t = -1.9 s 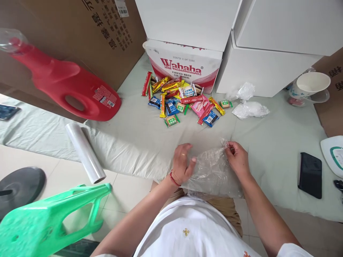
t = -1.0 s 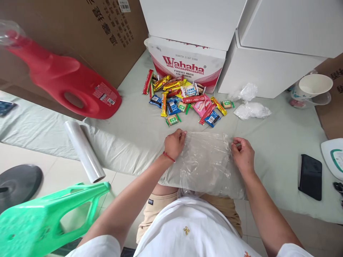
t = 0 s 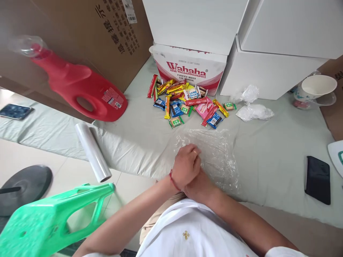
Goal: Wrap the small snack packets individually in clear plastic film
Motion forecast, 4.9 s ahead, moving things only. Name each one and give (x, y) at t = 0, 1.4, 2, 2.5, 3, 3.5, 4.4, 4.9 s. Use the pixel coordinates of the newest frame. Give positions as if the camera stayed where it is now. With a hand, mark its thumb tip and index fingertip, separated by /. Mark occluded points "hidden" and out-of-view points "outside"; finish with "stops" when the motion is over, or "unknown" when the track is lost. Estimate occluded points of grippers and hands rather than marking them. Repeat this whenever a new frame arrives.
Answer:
clear plastic film sheet: (209, 158) (198, 163) (198, 163) (198, 163) (198, 163) (198, 163) (195, 162) (193, 146)
blue snack packet: (215, 120) (202, 116) (190, 110) (181, 105) (195, 151) stops
blue snack packet: (176, 109) (176, 109) (175, 110) (179, 106) (194, 151) stops
left hand: (196, 154)/(201, 154) (185, 141)/(182, 130) (185, 141)/(182, 130) (185, 141)/(182, 130) (183, 138)/(182, 130) (182, 139)/(182, 130) (169, 177)/(173, 179) (166, 142)/(165, 146)
right hand: (178, 181)/(173, 168) (199, 120)/(201, 114) (180, 111)/(180, 106) (183, 112)/(181, 100) (197, 157)/(192, 142) (197, 157)/(195, 142) (222, 184)/(216, 184) (217, 140)/(216, 143)

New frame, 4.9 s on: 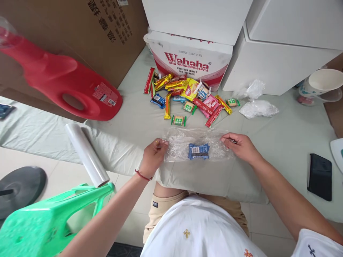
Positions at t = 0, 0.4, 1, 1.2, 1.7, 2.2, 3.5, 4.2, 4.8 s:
clear plastic film sheet: (196, 146) (201, 144) (196, 143) (197, 145) (192, 150) (198, 150) (186, 158) (188, 160) (190, 152)
blue snack packet: (199, 151) (199, 151) (205, 151) (200, 152) (195, 151) (199, 150) (192, 155) stops
blue snack packet: (199, 151) (199, 151) (205, 151) (200, 152) (195, 151) (199, 150) (192, 155) stops
left hand: (167, 142)/(166, 147) (189, 154)/(197, 150) (201, 154)/(206, 147) (196, 156)/(205, 150) (168, 144)/(168, 138) (195, 161)/(202, 151) (172, 163)/(180, 160) (189, 167)/(183, 170) (178, 150)/(183, 143)
right hand: (221, 140)/(220, 143) (212, 127)/(209, 123) (201, 139)/(200, 141) (203, 152)/(198, 154) (204, 158)/(200, 165) (229, 145)/(223, 142) (195, 152)/(189, 151) (192, 174)/(184, 161) (182, 165)/(187, 144)

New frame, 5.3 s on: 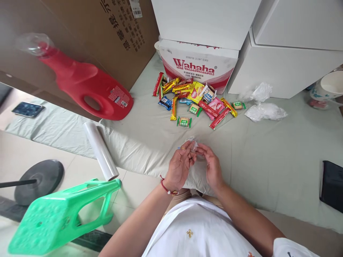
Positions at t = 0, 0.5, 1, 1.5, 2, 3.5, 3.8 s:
clear plastic film sheet: (191, 148) (191, 150) (197, 152) (213, 149) (211, 149) (244, 161) (330, 109)
blue snack packet: (192, 148) (191, 151) (197, 152) (213, 150) (211, 151) (243, 164) (328, 110)
blue snack packet: (192, 148) (191, 151) (197, 152) (213, 150) (211, 151) (242, 164) (327, 110)
left hand: (186, 148)/(192, 142) (189, 147)/(183, 137) (189, 143)/(188, 150) (213, 134)/(206, 143) (209, 139)/(216, 142) (216, 139)/(214, 146) (218, 143)/(213, 147)
right hand: (202, 154)/(196, 145) (199, 152)/(195, 151) (205, 147)/(203, 144) (221, 139)/(218, 148) (219, 142)/(214, 145) (253, 155)/(253, 161) outside

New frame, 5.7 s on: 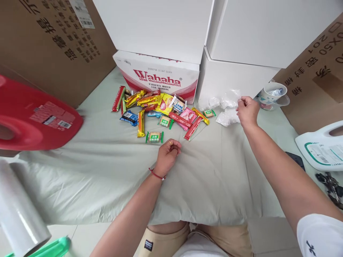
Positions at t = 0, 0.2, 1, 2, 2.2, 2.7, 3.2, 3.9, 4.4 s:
clear plastic film sheet: (230, 100) (230, 102) (181, 142) (201, 151) (198, 159) (191, 155) (192, 148) (189, 152) (205, 153)
folded plastic film piece: hidden hidden (226, 113) (222, 106) stops
left hand: (177, 153)/(181, 148) (180, 152)/(182, 148) (177, 141)/(176, 144) (179, 139)/(181, 150) (186, 144)/(189, 151) (191, 148)/(187, 151) (180, 142)/(176, 144) (176, 139)/(174, 150) (172, 138)/(175, 147)
right hand: (238, 100)/(236, 100) (237, 99)/(239, 103) (232, 117)/(235, 120) (209, 141)/(209, 142) (204, 145)/(205, 148) (201, 147)/(203, 147) (211, 141)/(212, 140) (207, 143)/(207, 145) (221, 142)/(221, 144)

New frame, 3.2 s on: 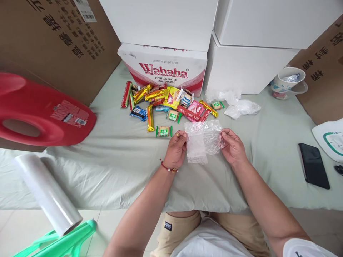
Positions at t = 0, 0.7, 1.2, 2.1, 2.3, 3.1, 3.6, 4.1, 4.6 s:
clear plastic film sheet: (203, 140) (199, 144) (216, 144) (218, 145) (213, 145) (227, 153) (223, 155) (221, 155) (212, 143)
left hand: (190, 134)/(186, 137) (185, 132)/(184, 143) (181, 131)/(184, 140) (201, 141)/(204, 150) (204, 147)/(200, 151) (197, 142)/(193, 146) (188, 134)/(183, 140) (190, 136)/(185, 142) (194, 138)/(194, 155)
right hand: (222, 133)/(222, 132) (217, 135)/(216, 137) (232, 133)/(232, 136) (227, 129)/(226, 130) (222, 130)/(221, 133) (258, 145)/(256, 146) (260, 158)/(259, 158) (202, 167)/(205, 156) (222, 141)/(224, 144)

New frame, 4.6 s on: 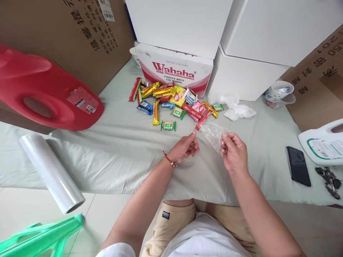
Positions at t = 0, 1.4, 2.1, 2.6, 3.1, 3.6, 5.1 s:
clear plastic film sheet: (213, 136) (206, 164) (207, 154) (202, 153) (202, 161) (205, 165) (203, 166)
red snack bars: (203, 120) (203, 120) (203, 120) (203, 120) (203, 120) (203, 120) (194, 111)
left hand: (197, 130)/(196, 147) (188, 156)/(187, 173) (189, 154)/(190, 154) (193, 155)/(192, 142) (185, 168)/(185, 153) (191, 156)/(190, 146) (186, 158)/(183, 142)
right hand: (222, 134)/(223, 138) (226, 135)/(227, 140) (221, 133)/(225, 131) (216, 153)/(218, 143) (233, 162)/(232, 159) (233, 166)/(232, 163) (198, 115)/(200, 111)

